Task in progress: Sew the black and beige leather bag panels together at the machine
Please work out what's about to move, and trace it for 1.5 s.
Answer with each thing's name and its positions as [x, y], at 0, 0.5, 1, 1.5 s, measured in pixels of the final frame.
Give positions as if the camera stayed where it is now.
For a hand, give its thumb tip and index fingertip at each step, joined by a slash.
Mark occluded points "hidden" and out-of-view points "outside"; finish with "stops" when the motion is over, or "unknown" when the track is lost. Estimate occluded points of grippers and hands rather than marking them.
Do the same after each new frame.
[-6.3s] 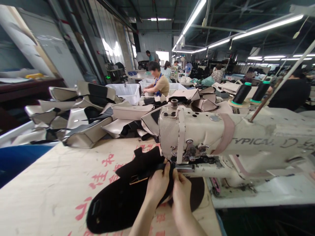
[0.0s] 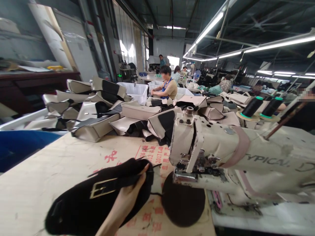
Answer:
black and beige leather bag panel with buckle straps: [104, 195] [87, 219] [74, 219] [113, 165]
left hand: [145, 176]/[147, 166] [136, 190]/[140, 179] [110, 191]/[114, 178] [156, 148]/[159, 142]

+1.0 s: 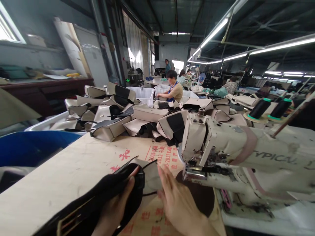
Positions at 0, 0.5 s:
black and beige leather bag panel with buckle straps: [106, 200] [135, 156]
left hand: [132, 180]/[133, 170] [170, 144]/[172, 139]
right hand: [165, 193]/[161, 177] [186, 161]/[187, 159]

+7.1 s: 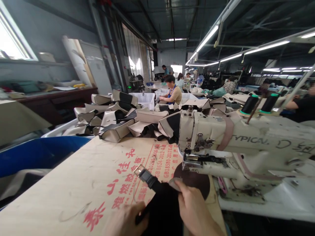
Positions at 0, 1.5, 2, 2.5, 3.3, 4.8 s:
black and beige leather bag panel with buckle straps: [162, 210] [184, 201] [183, 203] [179, 197] [184, 201] [180, 198]
left hand: [146, 208]/[146, 216] [184, 183]/[184, 168] [175, 191]/[182, 175] [179, 192]/[190, 187] [183, 181]/[181, 185] [182, 183]/[191, 183]
right hand: [181, 192]/[173, 182] [194, 182]/[187, 172] [183, 189]/[183, 181] [191, 192]/[185, 190] [186, 192]/[190, 199] [194, 193]/[188, 187]

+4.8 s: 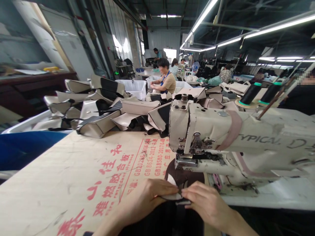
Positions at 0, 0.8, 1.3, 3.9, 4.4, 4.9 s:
black and beige leather bag panel with buckle straps: [170, 218] [180, 214] [179, 218] [151, 174] [154, 170] [136, 173]
left hand: [173, 197]/[185, 196] [181, 183]/[178, 196] [176, 190]/[183, 182] unknown
right hand: [188, 207]/[181, 199] [191, 197]/[190, 194] [189, 188]/[186, 188] [180, 159]/[172, 165] stops

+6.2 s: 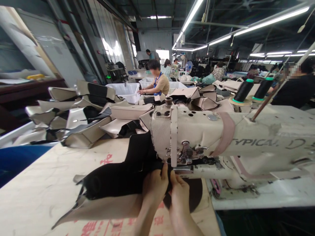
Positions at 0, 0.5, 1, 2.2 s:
right hand: [171, 171]/[167, 176] [173, 172]/[170, 182] [172, 170]/[172, 185] [270, 191]/[276, 179]

